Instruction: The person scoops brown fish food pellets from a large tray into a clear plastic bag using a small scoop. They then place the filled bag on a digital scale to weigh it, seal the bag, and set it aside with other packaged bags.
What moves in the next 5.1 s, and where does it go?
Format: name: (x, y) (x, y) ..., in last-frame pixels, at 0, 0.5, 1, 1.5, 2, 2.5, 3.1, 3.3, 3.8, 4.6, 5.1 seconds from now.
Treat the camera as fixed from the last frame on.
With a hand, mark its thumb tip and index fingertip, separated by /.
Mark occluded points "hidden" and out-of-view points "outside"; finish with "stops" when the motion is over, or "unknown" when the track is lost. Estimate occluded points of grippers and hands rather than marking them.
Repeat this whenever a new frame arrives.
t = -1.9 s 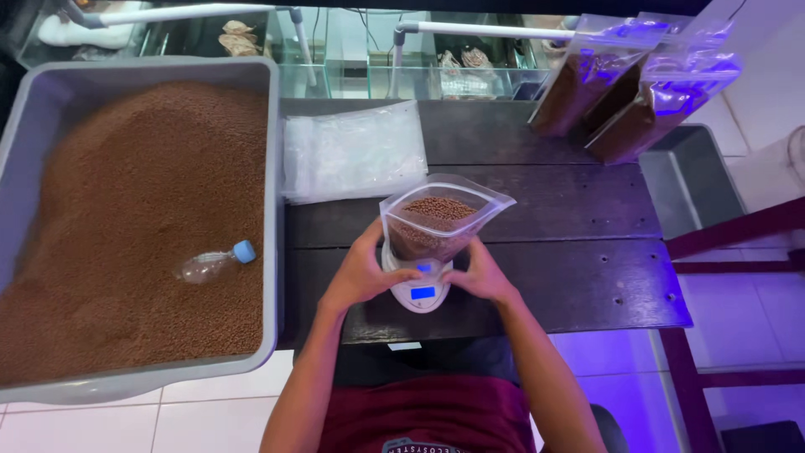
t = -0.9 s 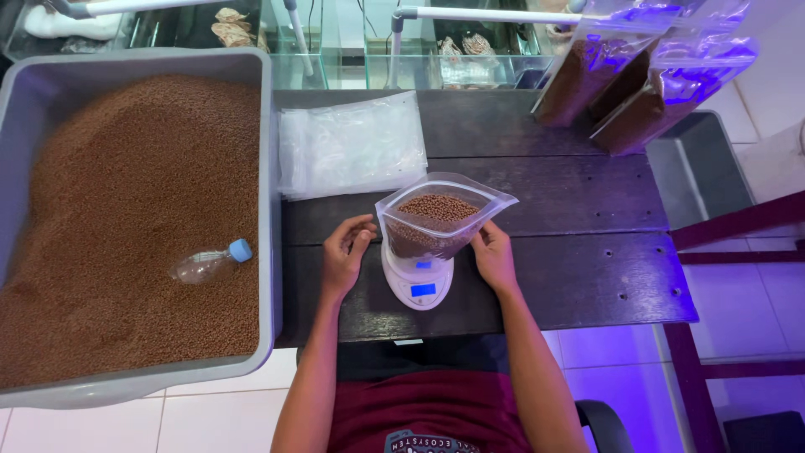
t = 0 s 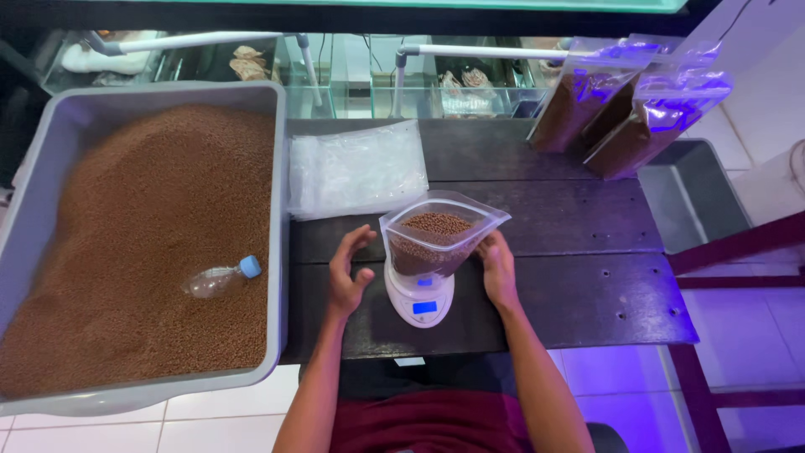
clear zip bag of brown pellets: (435, 238) (427, 237) (339, 246) (318, 257) (319, 254) (377, 232) (436, 239) (434, 242) (434, 242) (434, 242) (448, 239)
left hand: (371, 276)/(368, 228) (427, 275)/(395, 230) (323, 272)/(323, 235) (296, 284)/(323, 239) (305, 280)/(305, 253) (391, 262)/(353, 224) (434, 290)/(400, 227) (370, 272)/(376, 222) (355, 278)/(367, 231) (406, 302)/(377, 236) (446, 287)/(420, 242)
right hand: (494, 244)/(475, 223) (438, 278)/(459, 237) (394, 317)/(411, 251) (377, 308)/(374, 244) (387, 307)/(396, 237) (406, 300)/(421, 233) (441, 290)/(453, 245) (472, 259)/(457, 227) (485, 261)/(468, 232) (452, 293)/(466, 228) (447, 284)/(464, 234)

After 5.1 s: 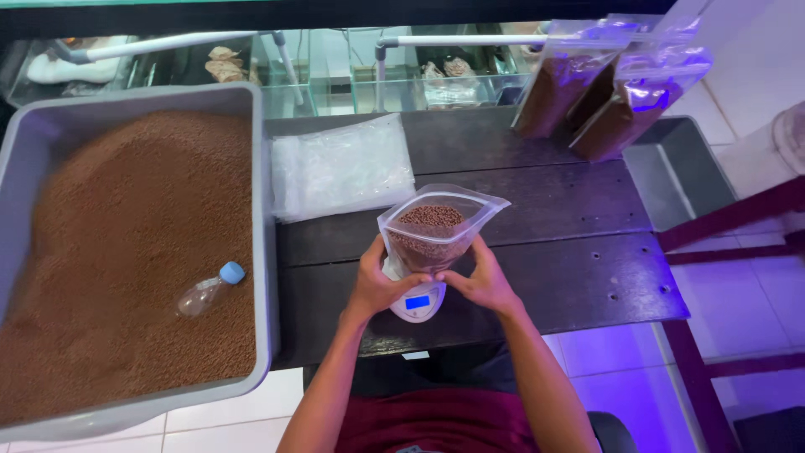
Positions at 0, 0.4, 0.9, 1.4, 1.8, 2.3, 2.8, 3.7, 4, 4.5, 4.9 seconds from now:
clear zip bag of brown pellets: (434, 233) (501, 242) (511, 254) (511, 262) stops
left hand: (435, 281)/(406, 237) (487, 288)/(469, 235) (501, 294)/(489, 237) (522, 262)/(518, 234) (522, 256)/(517, 234) (533, 255)/(530, 236) (532, 251)/(529, 249) (519, 250)/(514, 246) (520, 247)/(514, 248) (522, 250)/(516, 247) (503, 243)/(514, 241)
right hand: (437, 278)/(451, 227) (487, 287)/(512, 241) (506, 295)/(536, 240) (522, 266)/(530, 247) (532, 260)/(537, 248) (529, 259)/(536, 241) (527, 254)/(533, 250) (542, 253)/(546, 247) (532, 255)/(540, 245) (535, 252)/(542, 250) (554, 251)/(557, 244)

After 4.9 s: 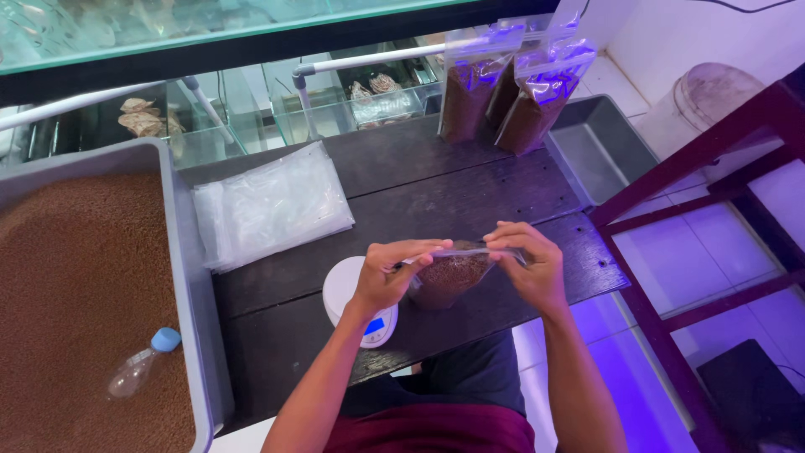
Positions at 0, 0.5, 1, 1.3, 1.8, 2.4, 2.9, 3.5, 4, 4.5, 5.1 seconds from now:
clear zip bag of brown pellets: (450, 274) (451, 274) (452, 275) (455, 276) (454, 276) (458, 276) (452, 277) (451, 272) (483, 206) (493, 152) (489, 136)
left hand: (432, 256)/(443, 252) (428, 264)/(444, 246) (432, 263)/(444, 246) (458, 261)/(456, 254) (459, 257)/(457, 256) (465, 258)/(458, 247) (428, 259)/(446, 242) (441, 305)/(423, 244) (478, 235)/(456, 198) (491, 178)/(471, 147) (475, 179)/(456, 147)
right hand: (486, 253)/(488, 245) (487, 249)/(490, 246) (487, 249)/(492, 246) (486, 253)/(492, 247) (468, 252)/(473, 250) (491, 249)/(495, 245) (491, 249)/(496, 241) (436, 307)/(463, 255) (469, 244)/(494, 192) (475, 193)/(496, 149) (480, 174)/(506, 149)

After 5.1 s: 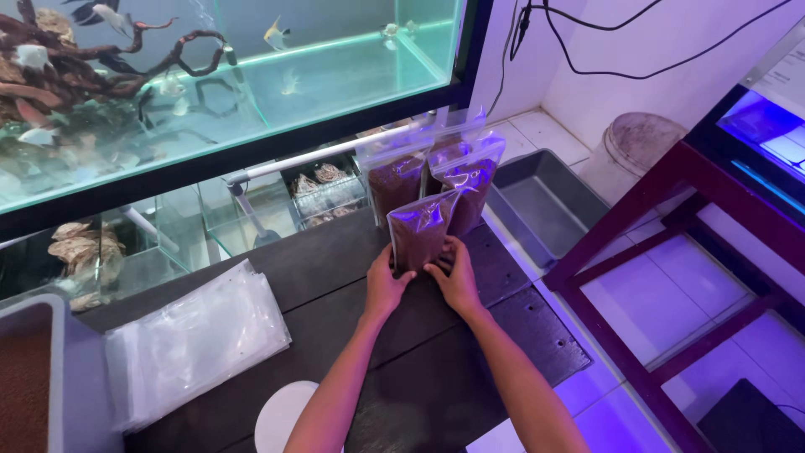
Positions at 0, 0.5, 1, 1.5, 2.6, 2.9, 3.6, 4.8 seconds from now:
clear zip bag of brown pellets: (421, 232) (419, 225) (420, 222) (416, 224) (408, 248) stops
clear plastic zip bag: hidden hidden hidden hidden (184, 357) (184, 357) (235, 367) (360, 366)
left hand: (418, 272)/(395, 241) (416, 264)/(393, 233) (414, 261)/(393, 227) (406, 265)/(382, 234) (315, 345)/(313, 327) (227, 382)/(206, 362) (141, 440)/(71, 437) outside
right hand: (424, 264)/(446, 235) (423, 257)/(446, 229) (424, 253)/(445, 227) (422, 260)/(442, 226) (348, 340)/(354, 310) (253, 366)/(245, 348) (302, 349)/(299, 343) outside/(344, 443)

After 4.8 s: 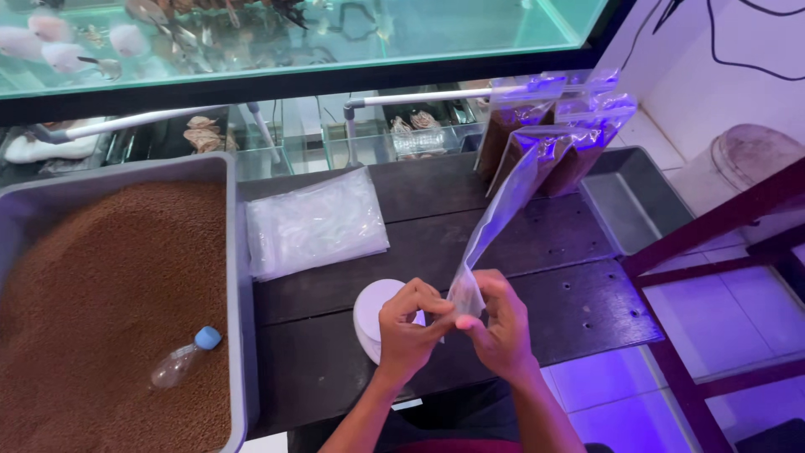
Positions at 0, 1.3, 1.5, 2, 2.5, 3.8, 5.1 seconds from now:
clear plastic zip bag: (496, 226) (495, 263) (459, 240) (511, 249) (466, 310) (439, 328) (392, 284)
left hand: (463, 313)/(450, 312) (439, 279)/(438, 262) (479, 292)/(484, 289) (525, 359)/(541, 330) (383, 252)/(388, 257) (361, 270)/(356, 256) (407, 331)/(341, 236)
right hand: (465, 325)/(465, 287) (490, 299)/(489, 319) (491, 319)/(506, 266) (542, 339)/(531, 263) (511, 376)/(480, 329) (473, 389)/(431, 369) (402, 376)/(419, 285)

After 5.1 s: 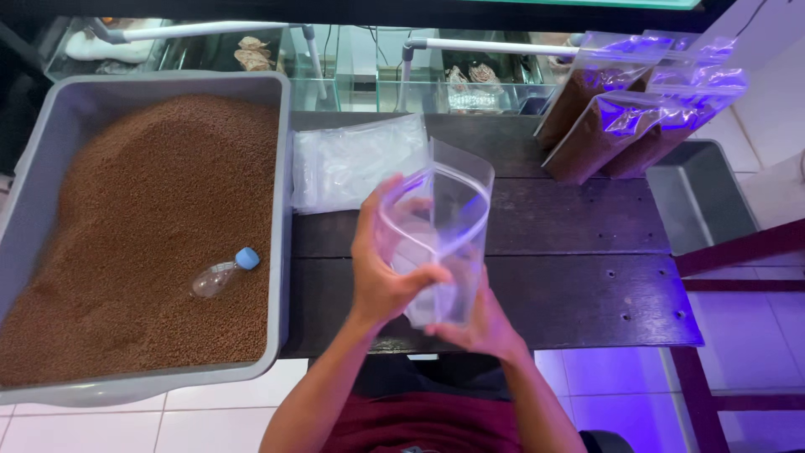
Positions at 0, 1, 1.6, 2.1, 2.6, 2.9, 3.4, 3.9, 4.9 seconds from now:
clear plastic zip bag: (436, 237) (198, 177) (67, 277) (84, 269) (85, 254) (82, 251) (103, 238) (105, 235) (91, 238)
cut plastic bottle scoop with blue cap: (224, 273) hidden (238, 263) (228, 224) (209, 186) (196, 160) (170, 107) (90, 209) hidden
left hand: (455, 285)/(397, 176) (202, 256)/(19, 133) (157, 300)/outside (175, 284)/outside (176, 281)/outside (176, 276)/outside (183, 269)/(19, 245) (179, 271)/(25, 245) (162, 264)/(10, 245)
right hand: (429, 330)/(459, 243) (302, 284)/(280, 175) (268, 266)/(262, 244) (227, 205)/(252, 193) (230, 223)/(235, 218) (232, 219)/(249, 210) (173, 41)/(205, 81) (96, 161)/(162, 154) (221, 281)/(245, 266)

